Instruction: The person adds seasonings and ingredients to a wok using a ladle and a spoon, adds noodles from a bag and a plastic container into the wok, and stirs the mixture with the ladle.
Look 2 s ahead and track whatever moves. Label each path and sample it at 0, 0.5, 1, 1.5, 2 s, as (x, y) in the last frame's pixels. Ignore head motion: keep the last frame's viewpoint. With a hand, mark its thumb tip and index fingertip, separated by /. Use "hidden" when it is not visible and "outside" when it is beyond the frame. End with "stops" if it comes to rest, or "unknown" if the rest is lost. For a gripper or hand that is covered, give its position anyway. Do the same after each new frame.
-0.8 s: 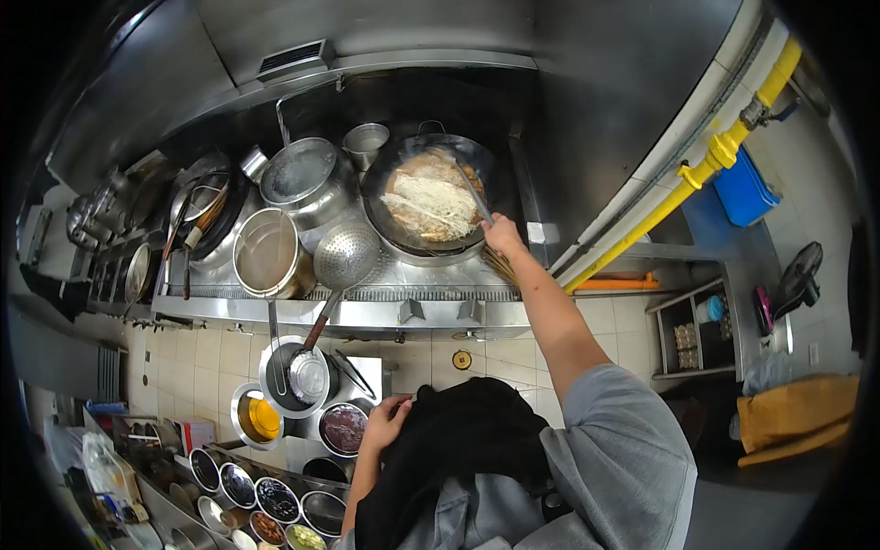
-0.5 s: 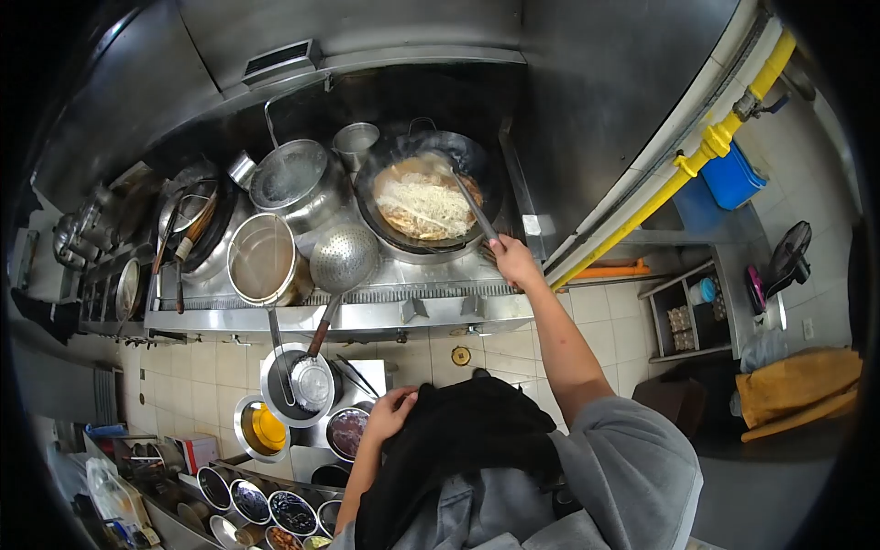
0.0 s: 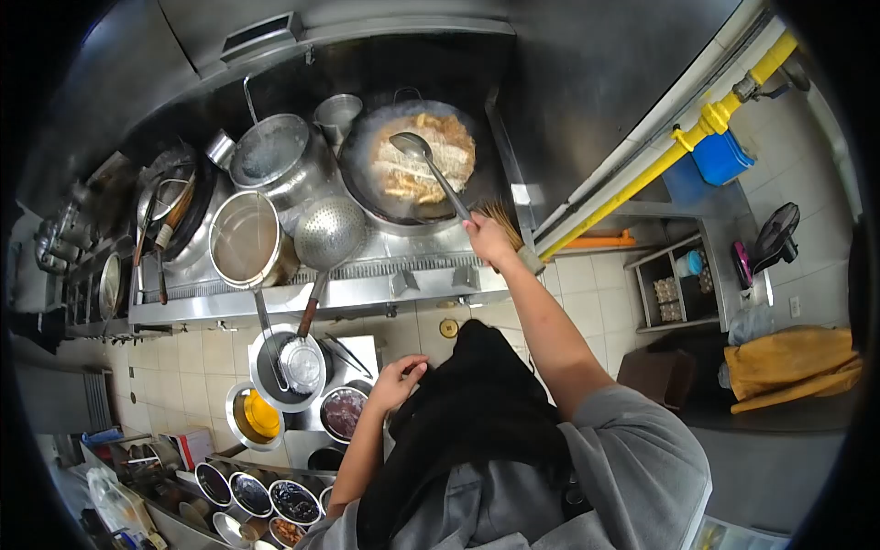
long metal ladle: (432, 169) (432, 180) (451, 171) (438, 167) (450, 154)
left hand: (425, 367)/(426, 360) (423, 373)/(424, 366) (421, 366)/(423, 360) (418, 365)/(419, 364) (398, 400)/(402, 402)
right hand: (466, 221)/(471, 215) (467, 231)/(469, 228) (474, 221)/(478, 214) (470, 217)/(476, 204) (485, 199)/(486, 195)

